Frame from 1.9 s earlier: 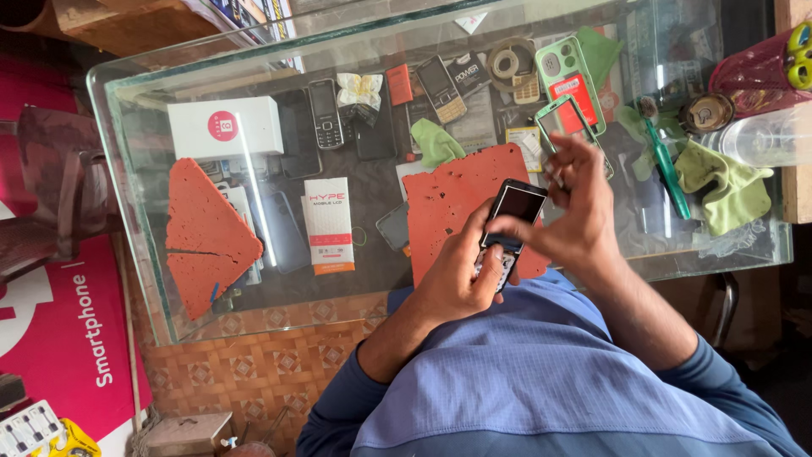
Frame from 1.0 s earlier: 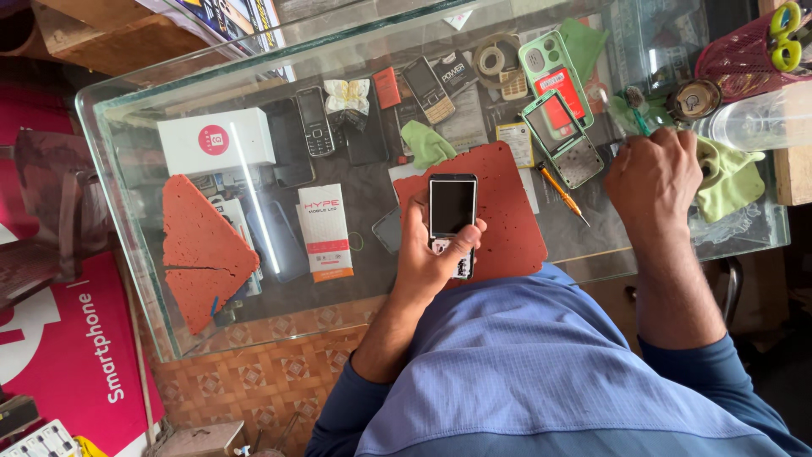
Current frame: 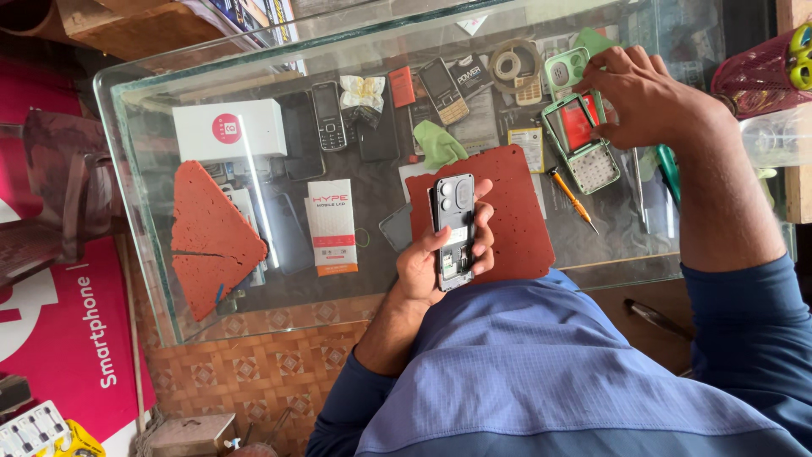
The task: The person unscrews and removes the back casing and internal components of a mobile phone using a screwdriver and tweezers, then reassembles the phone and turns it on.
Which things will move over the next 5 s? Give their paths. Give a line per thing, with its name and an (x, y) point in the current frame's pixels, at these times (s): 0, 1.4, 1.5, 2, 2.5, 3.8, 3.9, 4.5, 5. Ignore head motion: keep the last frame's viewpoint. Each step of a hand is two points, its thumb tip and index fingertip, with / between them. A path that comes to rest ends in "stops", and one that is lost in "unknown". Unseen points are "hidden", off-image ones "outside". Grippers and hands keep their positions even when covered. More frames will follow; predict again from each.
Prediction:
keypad mobile phone body: (454, 231) (457, 228) (458, 226) (473, 217) (473, 218) (488, 196) (503, 192) (505, 205) (503, 206)
red phone battery: (580, 121) (623, 93) (628, 111) (501, 227) (474, 239) hidden hidden hidden hidden
green front housing with keypad: (581, 142) (571, 175) stops
left hand: (444, 231)/(488, 185) (438, 211)/(491, 184) (439, 208)/(490, 182) (455, 196)/(506, 176) (453, 201)/(496, 181) (488, 216)/(476, 168) (495, 222)/(488, 178) (503, 232)/(491, 197) (495, 231)/(493, 197)
right hand: (596, 131)/(577, 87) (628, 97)/(625, 95) (640, 110)/(619, 109) (520, 230)/(520, 197) (490, 234)/(476, 199) (501, 245)/(488, 207) (512, 239)/(496, 201) (529, 235)/(503, 220) (528, 234)/(502, 227)

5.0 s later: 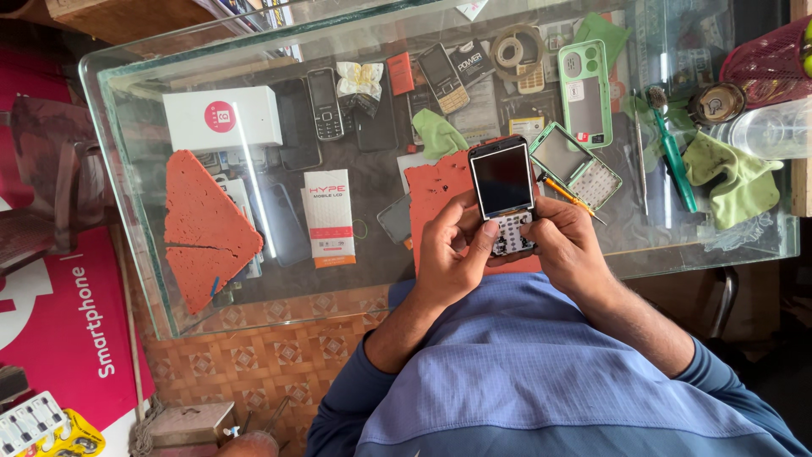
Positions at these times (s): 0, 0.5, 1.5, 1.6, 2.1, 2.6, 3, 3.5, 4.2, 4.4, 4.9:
right hand: (528, 227)/(502, 219) (524, 228)/(507, 229) (527, 229)/(508, 232) (526, 230)/(507, 231) (527, 229)/(508, 230) (520, 237)/(504, 228) stops

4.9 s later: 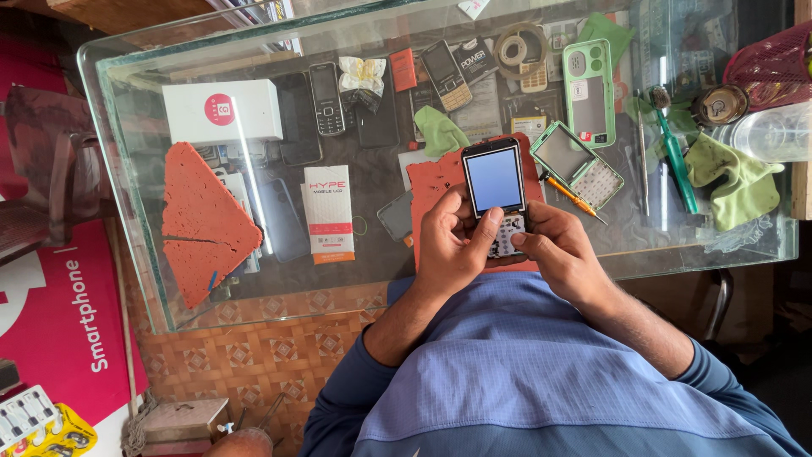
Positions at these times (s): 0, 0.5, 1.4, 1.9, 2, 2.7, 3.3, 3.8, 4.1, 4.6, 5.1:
keypad mobile phone body: (496, 199) (499, 199) (499, 204) (489, 211) (488, 211) (461, 207) (464, 201) (454, 195) (468, 200) (488, 214) (490, 216)
green front housing with keypad: (577, 166) (577, 166) (577, 166) (577, 166) (577, 166) (569, 160) (584, 162) (518, 177) (487, 191) (486, 217) (488, 219)
left hand: (497, 211)/(493, 190) (484, 211)/(493, 194) (466, 205)/(488, 194) (454, 181)/(466, 173) (451, 180)/(465, 175) (434, 195)/(461, 175) (421, 195)/(467, 174) (409, 196)/(454, 166) (432, 193)/(474, 164) (441, 194)/(501, 193) (454, 203)/(497, 181)
right hand: (520, 238)/(496, 216) (521, 224)/(495, 214) (515, 216)/(489, 218) (508, 218)/(480, 225) (509, 221)/(481, 227) (566, 170)/(564, 172) (593, 178)/(609, 166) (525, 193)/(538, 183) (495, 227)/(493, 207) (491, 282)/(482, 175) (483, 280)/(491, 172)

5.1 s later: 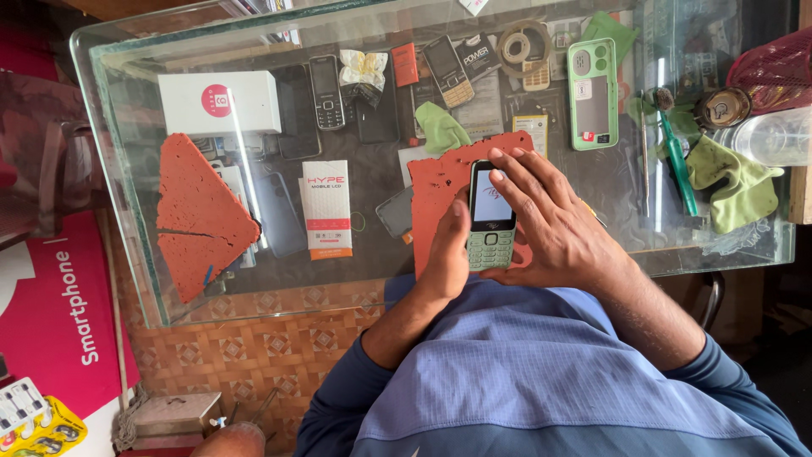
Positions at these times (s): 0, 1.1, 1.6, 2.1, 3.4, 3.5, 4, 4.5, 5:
keypad mobile phone body: (492, 215) (512, 259) (527, 253) (514, 230) (505, 208) (508, 207) (505, 209) (518, 210) (512, 210)
green front housing with keypad: (492, 217) (512, 262) (528, 255) (515, 232) (505, 211) (508, 210) (506, 213) (519, 213) (513, 213)
left hand: (457, 201)/(499, 180) (518, 289)/(521, 237) (490, 245)/(517, 198) (477, 222)/(503, 230) (493, 236)/(499, 197) (493, 242)/(496, 195) (483, 226)/(498, 190) (493, 250)/(509, 194) (484, 242)/(502, 189)
right hand: (484, 279)/(495, 170) (531, 250)/(535, 226) (548, 270)/(543, 250) (557, 201)/(535, 188) (521, 230)/(504, 198) (527, 233)/(506, 197) (519, 222)/(498, 205) (516, 232)/(504, 208) (536, 228)/(506, 201)

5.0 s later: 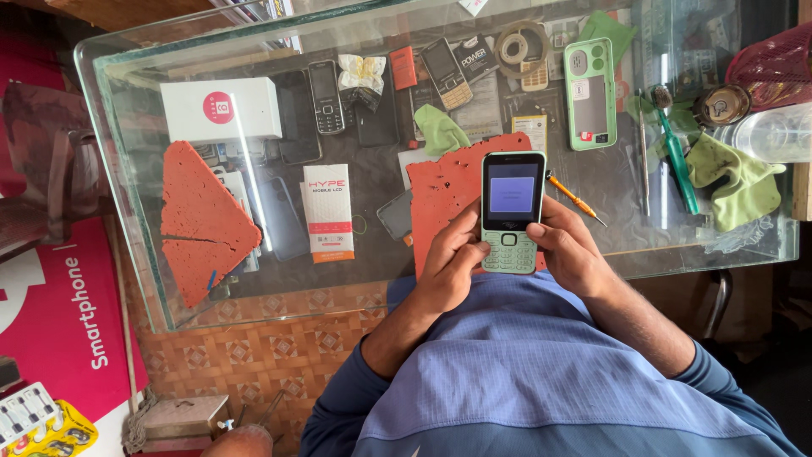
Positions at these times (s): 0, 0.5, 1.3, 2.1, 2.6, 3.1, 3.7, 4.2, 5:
keypad mobile phone body: (511, 212) (506, 211) (516, 207) (540, 212) (538, 216) (532, 214) (522, 207) (501, 202) (522, 228)
green front housing with keypad: (511, 216) (506, 215) (516, 210) (542, 214) (541, 217) (535, 215) (522, 209) (501, 206) (521, 231)
left hand: (484, 244)/(501, 192) (481, 223)/(502, 200) (500, 251)/(508, 202) (522, 263)/(521, 208) (519, 265)/(519, 216) (503, 263)/(514, 210) (495, 263)/(506, 205) (475, 219)/(491, 199) (497, 234)/(512, 223)
right hand: (535, 230)/(505, 203) (525, 225)/(499, 221) (522, 238)/(501, 216) (527, 253)/(512, 233) (525, 253)/(507, 237) (524, 251)/(506, 231) (526, 238)/(504, 218) (517, 223)/(498, 194) (563, 179)/(531, 183)

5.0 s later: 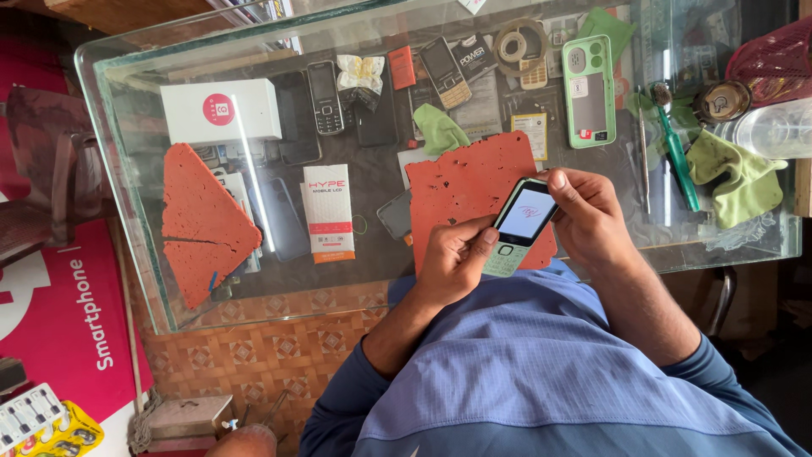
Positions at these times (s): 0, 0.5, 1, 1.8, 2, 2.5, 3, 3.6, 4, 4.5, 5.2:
keypad mobile phone body: (519, 226) (520, 220) (514, 229) (507, 226) (506, 225) (505, 225) (500, 200) (473, 203) (471, 216) (476, 210) (476, 220)
green front housing with keypad: (518, 228) (518, 223) (511, 231) (505, 227) (504, 227) (502, 227) (499, 203) (473, 205) hidden hidden hidden
orange screwdriver: hidden hidden hidden hidden hidden hidden hidden hidden (561, 187) (570, 170) (570, 164)
left hand: (494, 232)/(509, 221) (492, 227)/(508, 211) (484, 218)/(501, 235) (491, 224)/(501, 218) (489, 223)/(499, 217) (492, 223)/(499, 214) (462, 207)/(485, 190) (459, 220)/(463, 193) (459, 246)/(474, 220) (462, 239)/(470, 220) (476, 244)/(469, 198)
right hand: (559, 176)/(528, 181) (567, 165)/(538, 177) (547, 180)/(530, 189) (558, 176)/(520, 182) (557, 177)/(516, 181) (558, 175)/(513, 174) (534, 186)/(509, 184) (561, 170)/(546, 152) (558, 196)/(566, 175) (573, 168)/(584, 155) (558, 175)/(579, 137)

